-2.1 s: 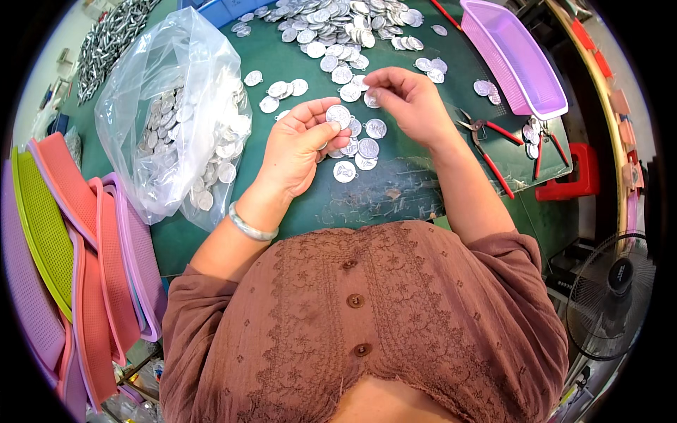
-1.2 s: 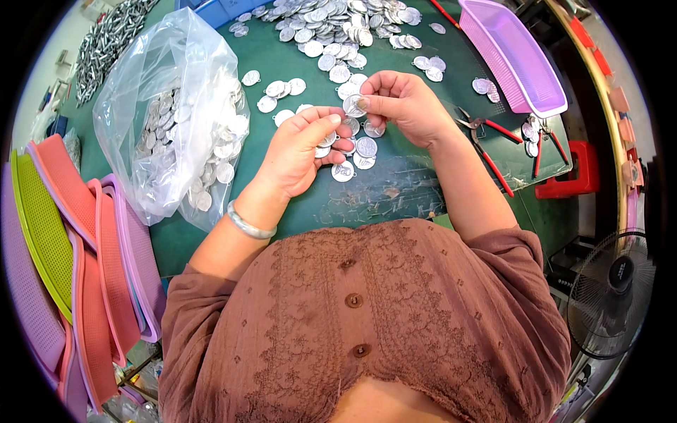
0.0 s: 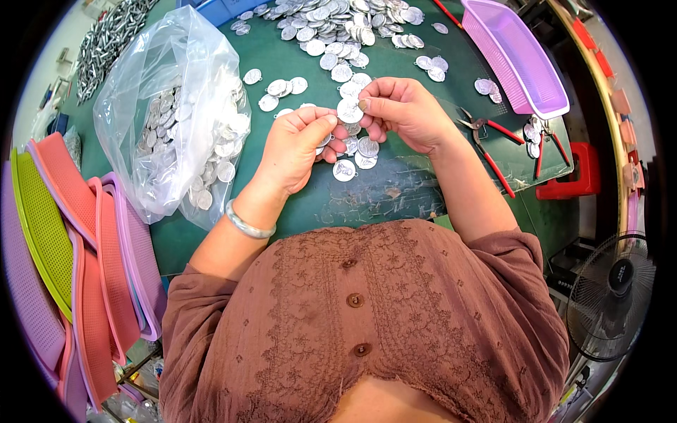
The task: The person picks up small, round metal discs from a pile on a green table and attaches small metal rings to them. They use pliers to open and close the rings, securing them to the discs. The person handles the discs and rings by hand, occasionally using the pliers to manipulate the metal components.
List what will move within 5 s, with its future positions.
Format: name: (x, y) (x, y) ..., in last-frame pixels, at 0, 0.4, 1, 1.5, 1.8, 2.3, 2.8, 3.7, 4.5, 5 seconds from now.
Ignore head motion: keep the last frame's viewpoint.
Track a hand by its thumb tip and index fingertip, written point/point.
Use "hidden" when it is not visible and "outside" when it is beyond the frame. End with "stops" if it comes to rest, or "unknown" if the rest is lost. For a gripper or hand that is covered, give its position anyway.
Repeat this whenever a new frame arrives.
silver medal disc: (350, 110) (350, 110) (350, 111) (347, 113) (347, 118) (338, 115) (318, 130) hidden hidden hidden
silver medal disc: hidden hidden hidden hidden hidden (378, 90) (377, 94) (354, 105) (348, 110) (345, 109)
left hand: (333, 116)/(341, 118) (339, 121)/(342, 122) (340, 124)/(345, 124) (334, 117)/(343, 124) (330, 115)/(340, 108) (330, 119)/(337, 104) (323, 120)/(330, 109) (337, 116)/(342, 115) stops

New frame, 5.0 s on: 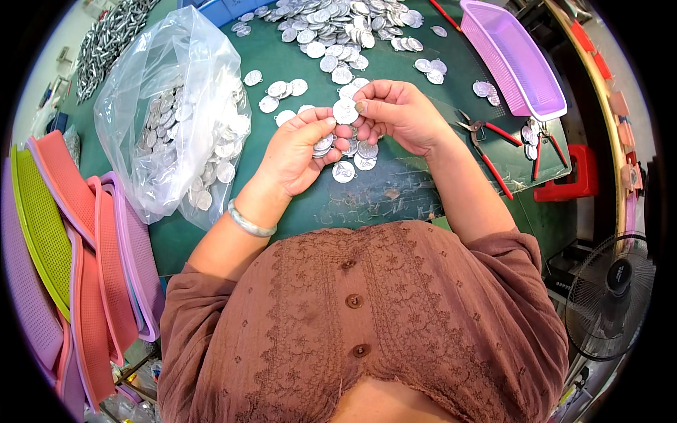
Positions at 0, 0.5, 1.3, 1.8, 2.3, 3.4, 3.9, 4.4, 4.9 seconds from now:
red-handled pliers: (481, 134) (481, 134) (481, 134) (481, 134) (481, 134) (403, 144) (399, 145) (399, 146) (461, 120)
silver medal disc: (345, 111) (342, 109) (344, 107) (342, 115) (338, 119) (337, 124) (337, 125) (337, 128) (325, 127)
left hand: (332, 119)/(339, 115) (329, 120)/(335, 113) (333, 119)/(330, 96) (334, 116)/(339, 110) (333, 125)/(335, 113) (343, 124)/(344, 125) (342, 126)/(345, 128) (342, 128)/(345, 129) (324, 111)/(332, 123)
right hand: (361, 104)/(356, 106) (361, 105)/(353, 103) (360, 118)/(344, 97) (356, 115)/(351, 111) (420, 133)/(420, 92) (414, 165)/(406, 136) (410, 168)/(399, 145) (411, 165)/(397, 148) (457, 145)/(466, 111)

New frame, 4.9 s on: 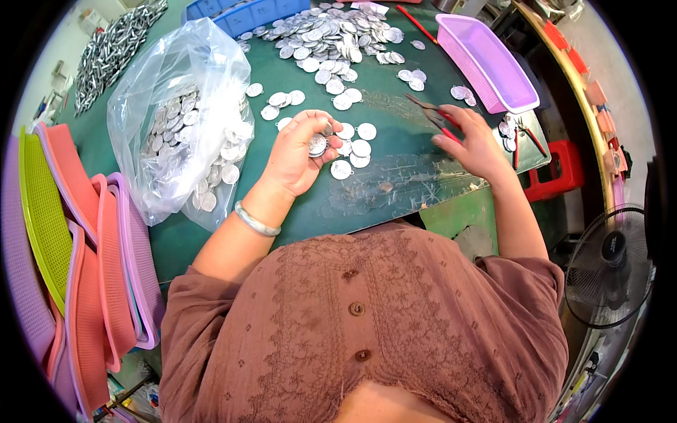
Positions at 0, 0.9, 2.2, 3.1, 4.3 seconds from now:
red-handled pliers: (442, 119) (460, 122) stops
small stack of silver discs: (316, 145) (305, 145) (301, 141) stops
silver medal disc: (352, 95) (352, 95) (352, 95) (313, 106) (320, 103)
left hand: (323, 115)/(330, 125) (313, 116)/(320, 116) (308, 114)/(312, 113) stops
right hand: (440, 141)/(446, 111) (349, 103)/(347, 91) outside (328, 98)/(327, 95) (333, 96)/(329, 101)

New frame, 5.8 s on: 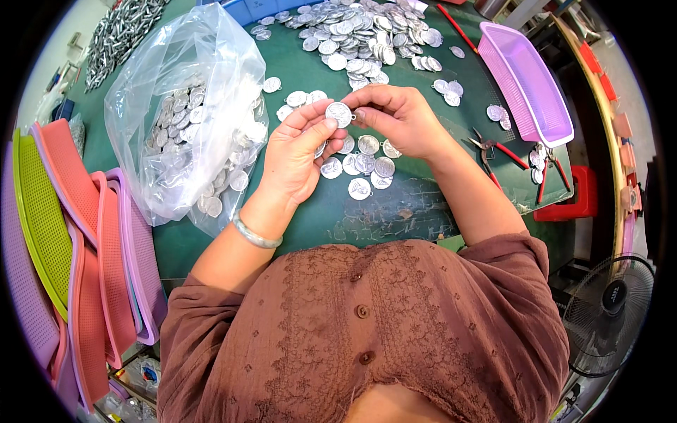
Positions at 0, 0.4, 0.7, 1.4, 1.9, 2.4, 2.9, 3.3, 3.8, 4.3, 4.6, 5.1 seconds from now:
small stack of silver discs: (318, 149) (312, 144) (314, 149) (322, 152) (322, 147) (324, 149) (322, 147) (322, 147) (319, 149) (315, 139) (244, 135) hidden
silver medal disc: (368, 144) (368, 144) (366, 143) (351, 110) (338, 122) (345, 112) (342, 113) (342, 114) (347, 120) (329, 124) (252, 98) hidden
left hand: (329, 121)/(330, 104) (317, 120)/(321, 110) (324, 121)/(331, 119) (330, 121)/(343, 128) (331, 122)/(340, 115) (332, 124)/(344, 119) (326, 121)/(341, 118) (326, 120)/(340, 119) (331, 126)/(335, 112) (321, 118)/(329, 107) (242, 101)/(252, 75) (179, 86)/(183, 68)
right hand: (358, 115)/(346, 106) (375, 149)/(371, 130) (373, 147)/(377, 135) (364, 110)/(365, 107) (358, 123)/(356, 116) (358, 113)/(353, 111) (359, 110)/(351, 112) (360, 108)/(351, 110) (359, 115)/(348, 108) (368, 108)/(359, 100) (364, 129)/(358, 116) (351, 153)/(347, 126)

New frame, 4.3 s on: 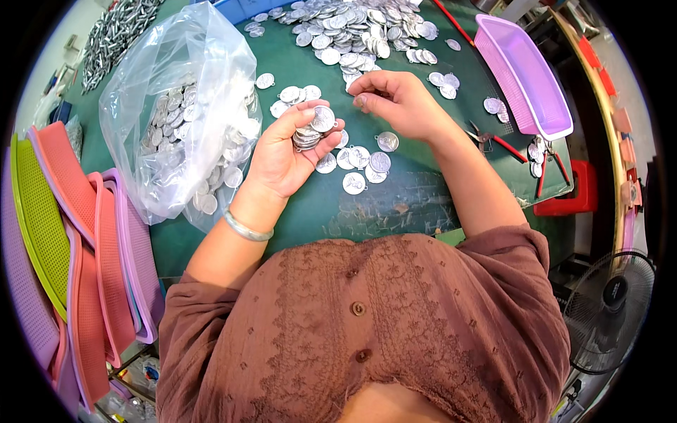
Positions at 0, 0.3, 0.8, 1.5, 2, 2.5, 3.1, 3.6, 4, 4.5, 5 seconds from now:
small stack of silver discs: (309, 134) (235, 131) hidden hidden hidden hidden hidden hidden hidden hidden hidden
silver medal disc: (322, 118) (241, 94) hidden hidden hidden hidden hidden hidden hidden hidden hidden
silver medal disc: (340, 139) (340, 139) (340, 139) (344, 129) (339, 121) (338, 117) (334, 119) (314, 144) (321, 155) (320, 151) hidden
silver medal disc: (387, 141) (387, 141) (387, 141) (387, 141) (387, 141) (387, 141) (387, 141) (388, 142) (350, 124) (346, 123) (346, 115)
left hand: (314, 113)/(323, 102) (232, 97)/(242, 72) (171, 85)/(174, 67) (333, 128)/(341, 125) (325, 123)/(333, 120) (321, 119)/(331, 115) (315, 117)/(327, 115) (320, 121)/(331, 122) (335, 126)/(342, 127) stops
right hand: (361, 102)/(353, 94) (358, 123)/(352, 110) (346, 147)/(342, 120) (353, 125)/(349, 118) (355, 106)/(346, 112) (355, 109)/(348, 113) (366, 118)/(358, 114) (390, 144)/(390, 129) (361, 116)/(361, 115) (361, 116)/(356, 117) (362, 110)/(358, 110)

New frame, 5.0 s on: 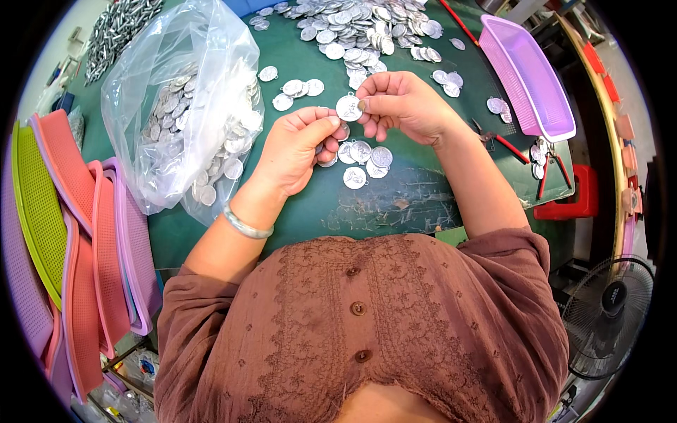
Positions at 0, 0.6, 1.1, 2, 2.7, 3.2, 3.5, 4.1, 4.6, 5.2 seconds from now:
silver medal disc: (349, 108) (349, 109) (343, 101) (342, 102) (342, 106) (343, 108) (343, 108) (344, 110) (339, 106) (329, 111)
left hand: (334, 118)/(340, 119) (338, 121)/(342, 118) (330, 113)/(334, 108) (321, 110)/(332, 109) (326, 111)/(331, 112) (327, 111)/(331, 115) (328, 111)/(332, 116) (329, 114)/(333, 118) (322, 110)/(329, 114) (325, 114)/(331, 101)

